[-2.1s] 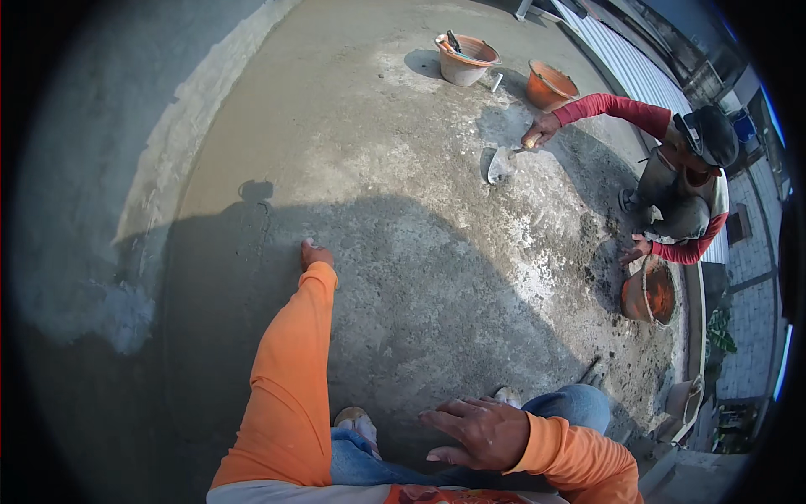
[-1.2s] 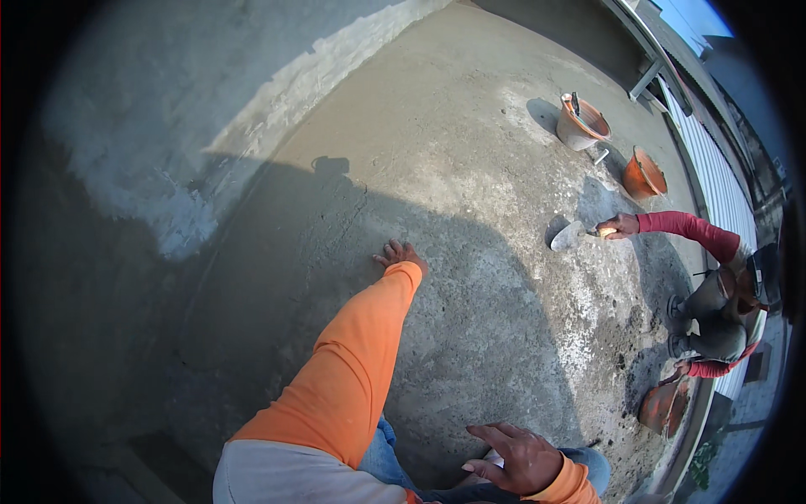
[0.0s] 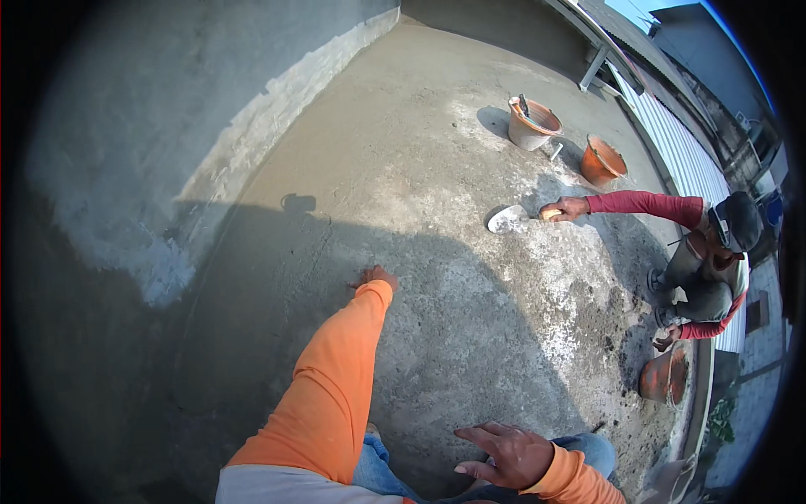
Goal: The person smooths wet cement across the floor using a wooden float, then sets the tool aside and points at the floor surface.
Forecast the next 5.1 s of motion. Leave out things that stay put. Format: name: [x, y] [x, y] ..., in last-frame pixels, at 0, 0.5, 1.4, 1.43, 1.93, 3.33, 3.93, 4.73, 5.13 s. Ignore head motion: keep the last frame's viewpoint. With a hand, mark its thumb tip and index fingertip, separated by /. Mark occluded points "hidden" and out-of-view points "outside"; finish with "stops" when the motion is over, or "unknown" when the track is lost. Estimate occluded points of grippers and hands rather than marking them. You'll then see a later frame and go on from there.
left hand: [389, 278]/[378, 269] [389, 277]/[378, 268] [378, 272]/[373, 263] [378, 270]/[373, 263] [372, 271]/[367, 258] [364, 264]/[364, 261] stops
right hand: [462, 470]/[464, 430] [461, 472]/[463, 432] [461, 468]/[464, 431] [460, 468]/[463, 431] [457, 469]/[458, 433] [449, 467]/[451, 431] stops

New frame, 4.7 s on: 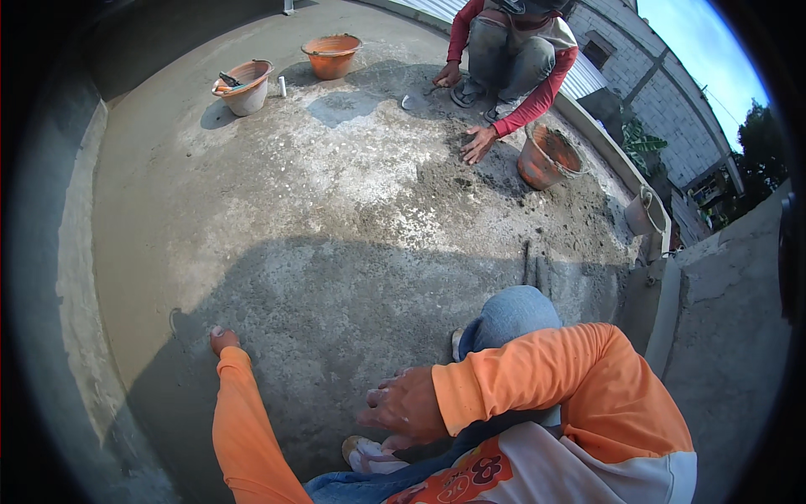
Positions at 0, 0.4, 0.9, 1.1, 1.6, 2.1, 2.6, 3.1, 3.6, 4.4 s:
left hand: [227, 329]/[222, 325] [231, 329]/[226, 324] [228, 331]/[222, 326] [234, 328]/[228, 322] [239, 323]/[238, 318] [227, 324]/[232, 322] [220, 332]/[220, 328] [222, 333]/[216, 328] [222, 331]/[216, 327] [235, 329]/[227, 326]

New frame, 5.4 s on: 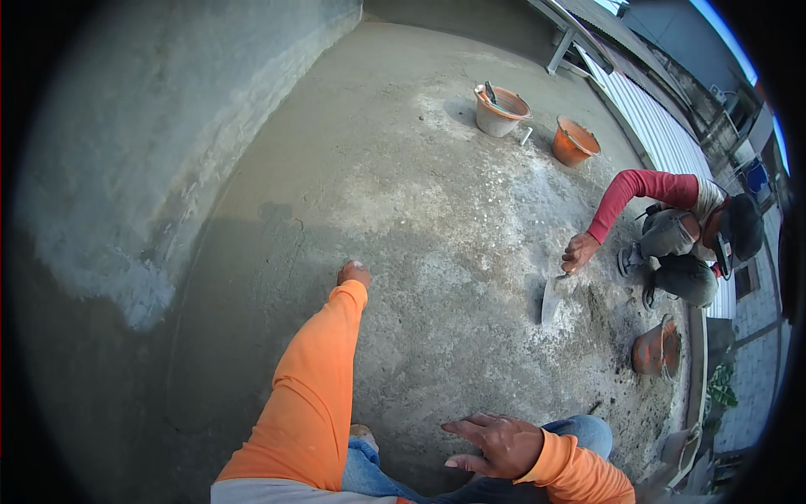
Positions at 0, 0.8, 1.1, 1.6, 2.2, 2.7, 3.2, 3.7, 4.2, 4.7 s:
left hand: [361, 268]/[357, 264] [358, 272]/[353, 264] [359, 271]/[353, 264] [354, 268]/[353, 265] [345, 271]/[344, 262] stops

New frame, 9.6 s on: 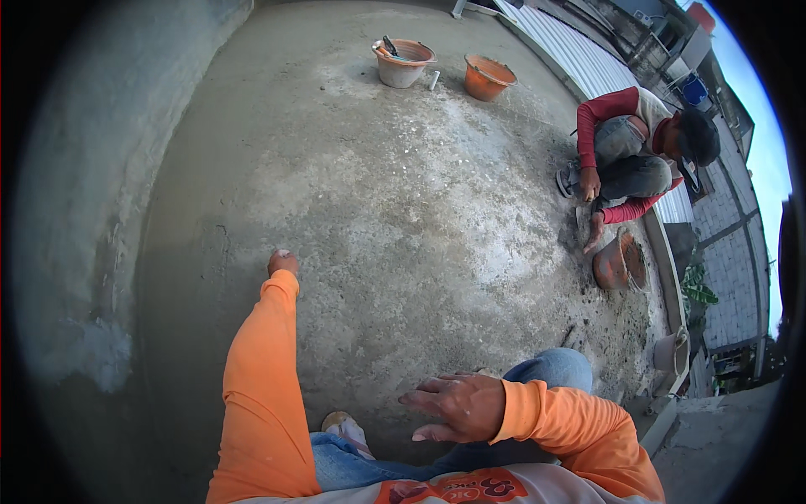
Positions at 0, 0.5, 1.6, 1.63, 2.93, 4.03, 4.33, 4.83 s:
left hand: [290, 253]/[291, 254] [298, 255]/[297, 256] [333, 224]/[335, 220] [334, 225]/[336, 220] [312, 253]/[308, 249] [315, 250]/[309, 256] [311, 248]/[309, 259] [305, 254]/[296, 254]
right hand: [423, 440]/[409, 401] [427, 437]/[414, 399] [436, 422]/[419, 393] [439, 423]/[422, 394] [426, 435]/[413, 398] [422, 439]/[412, 400] stops

